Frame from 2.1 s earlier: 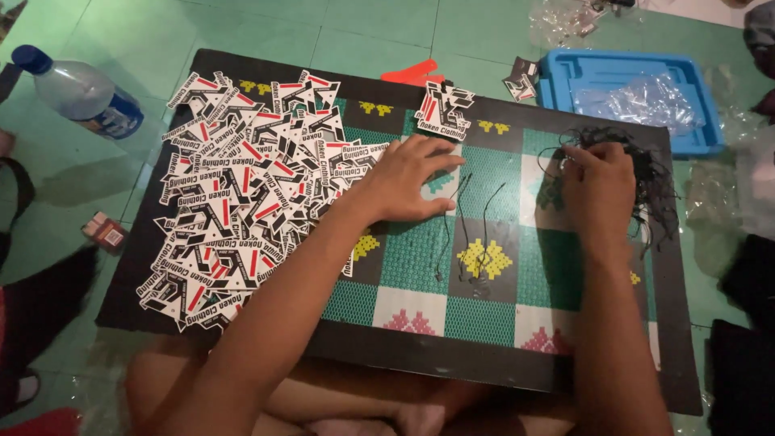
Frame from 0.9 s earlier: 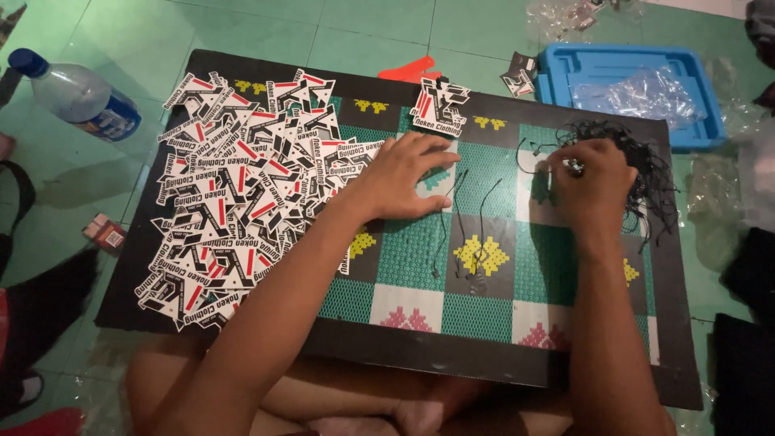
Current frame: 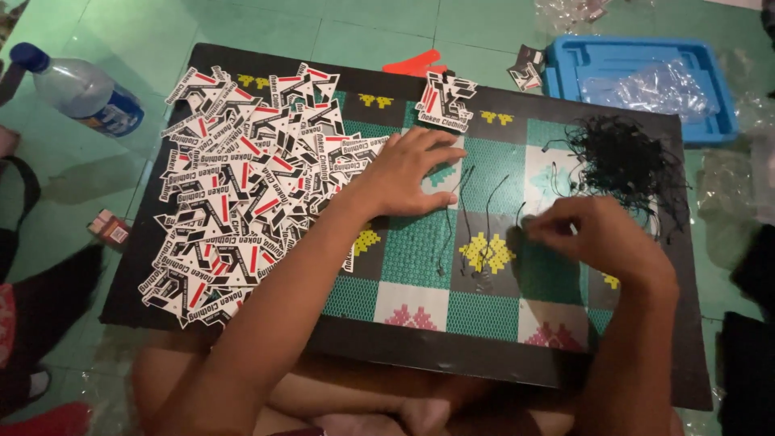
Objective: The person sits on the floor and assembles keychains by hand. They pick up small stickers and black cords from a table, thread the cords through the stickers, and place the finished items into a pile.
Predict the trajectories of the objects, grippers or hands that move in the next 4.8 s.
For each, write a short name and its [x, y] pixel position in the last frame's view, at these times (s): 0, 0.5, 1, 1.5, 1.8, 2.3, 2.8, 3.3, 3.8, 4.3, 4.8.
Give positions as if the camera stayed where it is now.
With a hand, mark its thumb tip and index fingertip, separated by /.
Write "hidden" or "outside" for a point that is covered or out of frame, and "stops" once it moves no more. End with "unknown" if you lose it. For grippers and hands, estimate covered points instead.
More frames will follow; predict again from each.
black cord: [521, 219] [523, 200] [475, 190] [473, 195] [467, 172] [525, 170] [568, 289] [514, 275] [507, 237] stops
left hand: [455, 202]/[466, 155] [457, 201]/[465, 155] [474, 199]/[473, 187] [471, 192]/[476, 182] [460, 148]/[460, 141] [462, 169]/[464, 167] [462, 159]/[468, 159] [458, 150]/[465, 151] [452, 137]/[453, 149] stops
right hand: [540, 239]/[532, 233] [534, 206]/[527, 210] [478, 192]/[485, 184] [467, 203]/[481, 174] [486, 196]/[479, 181] [602, 170]/[599, 182] [594, 324]/[587, 323] [522, 229]/[507, 218] [521, 183]/[513, 174] [559, 167]/[546, 161] [551, 186]/[555, 182]

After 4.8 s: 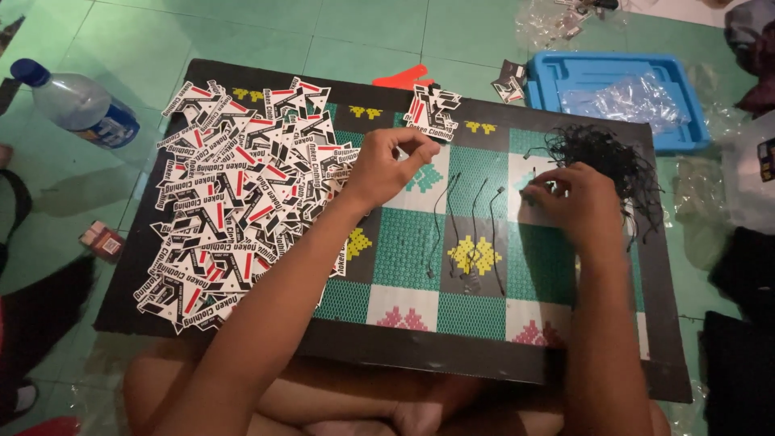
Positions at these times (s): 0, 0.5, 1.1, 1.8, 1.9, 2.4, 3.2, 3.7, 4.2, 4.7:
black cord: [533, 182] [530, 183] [486, 174] [481, 166] [489, 164] [487, 177] [543, 299] [510, 241] stops
left hand: [438, 145]/[437, 158] [440, 151]/[440, 157] [458, 194]/[466, 169] [450, 168]/[451, 162] [446, 161]/[447, 158] [439, 166]/[446, 162] [436, 161]/[441, 153] stops
right hand: [534, 191]/[538, 187] [542, 183]/[547, 179] [523, 176]/[518, 175] [521, 179]/[522, 176] [536, 172]/[541, 172] [537, 194]/[537, 186] [571, 302]/[553, 298] [515, 208]/[515, 204] [568, 163]/[563, 155] [549, 175]/[555, 168]

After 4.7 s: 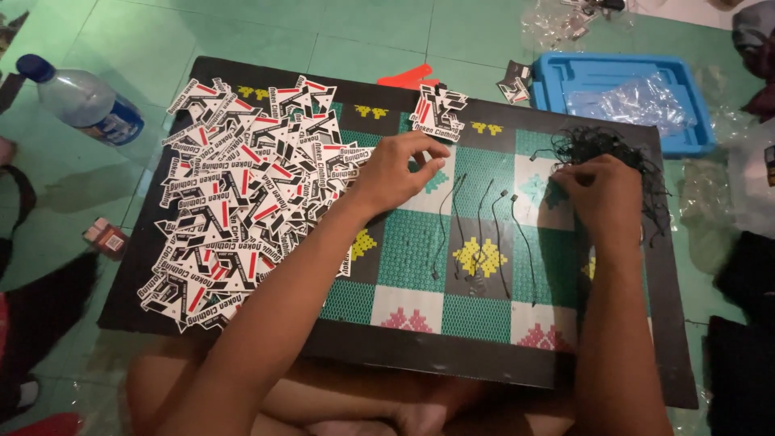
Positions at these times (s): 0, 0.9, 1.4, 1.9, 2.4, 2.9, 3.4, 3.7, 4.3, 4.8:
black cord: [556, 177] [569, 162] [604, 166] [569, 229] [413, 305] [415, 243] [419, 235] stops
black cord: hidden hidden [537, 211] [537, 211] [537, 211] [537, 211] [542, 217] [545, 220] [626, 228] [622, 337]
left hand: [442, 163]/[448, 157] [442, 163]/[448, 156] [442, 163]/[448, 156] [440, 159]/[445, 153] [435, 149]/[442, 143] [435, 147]/[440, 139] [437, 148]/[443, 144] [439, 151]/[442, 149] stops
right hand: [555, 177]/[561, 170] [581, 151]/[584, 139] [643, 132]/[645, 142] [617, 255]/[595, 258] [420, 296]/[410, 291] [440, 187]/[427, 183] [527, 214]/[517, 206] [532, 265]/[511, 252] [644, 201]/[647, 207] [645, 343]/[624, 334]

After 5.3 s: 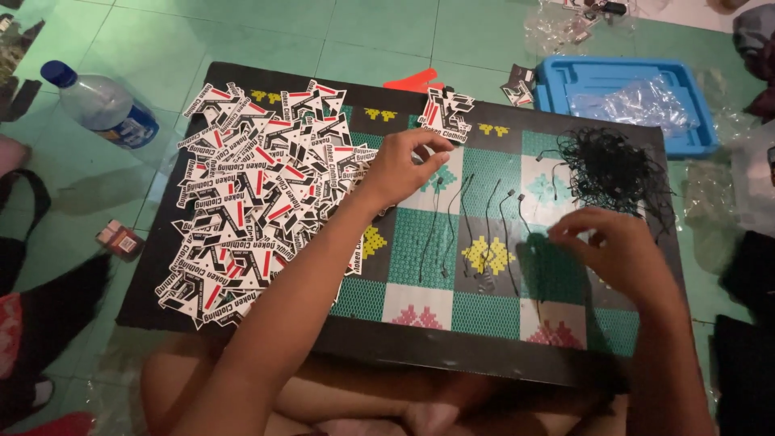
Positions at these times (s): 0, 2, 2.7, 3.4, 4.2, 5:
black cord: [545, 260] hidden [533, 251] stops
black cord: hidden hidden hidden hidden [550, 156] [534, 154]
right hand: [566, 243]/[553, 235] [601, 244]/[602, 232] [566, 333]/[554, 317] [491, 199]/[485, 188] [554, 168]/[548, 153] [621, 120]/[638, 100]

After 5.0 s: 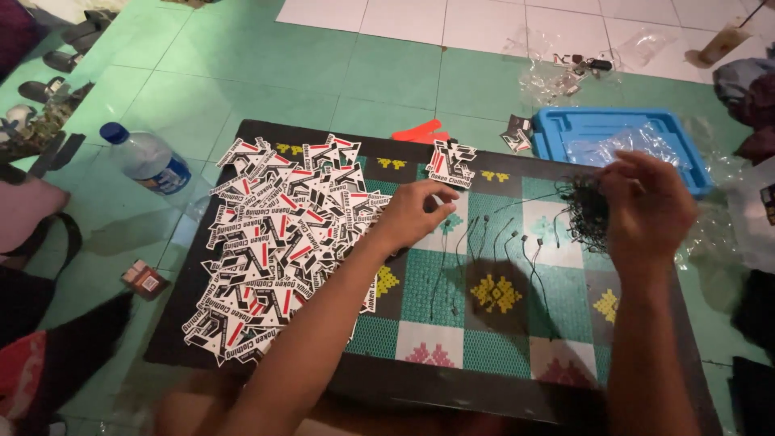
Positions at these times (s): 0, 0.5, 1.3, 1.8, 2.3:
black cord: [533, 199] [480, 257] stops
black cord: hidden [555, 227] [550, 232] [559, 227] [545, 245]
right hand: [608, 172]/[620, 155] [653, 343]/[631, 332] [547, 233]/[538, 222] [573, 244]/[571, 235] [564, 245]/[556, 239]

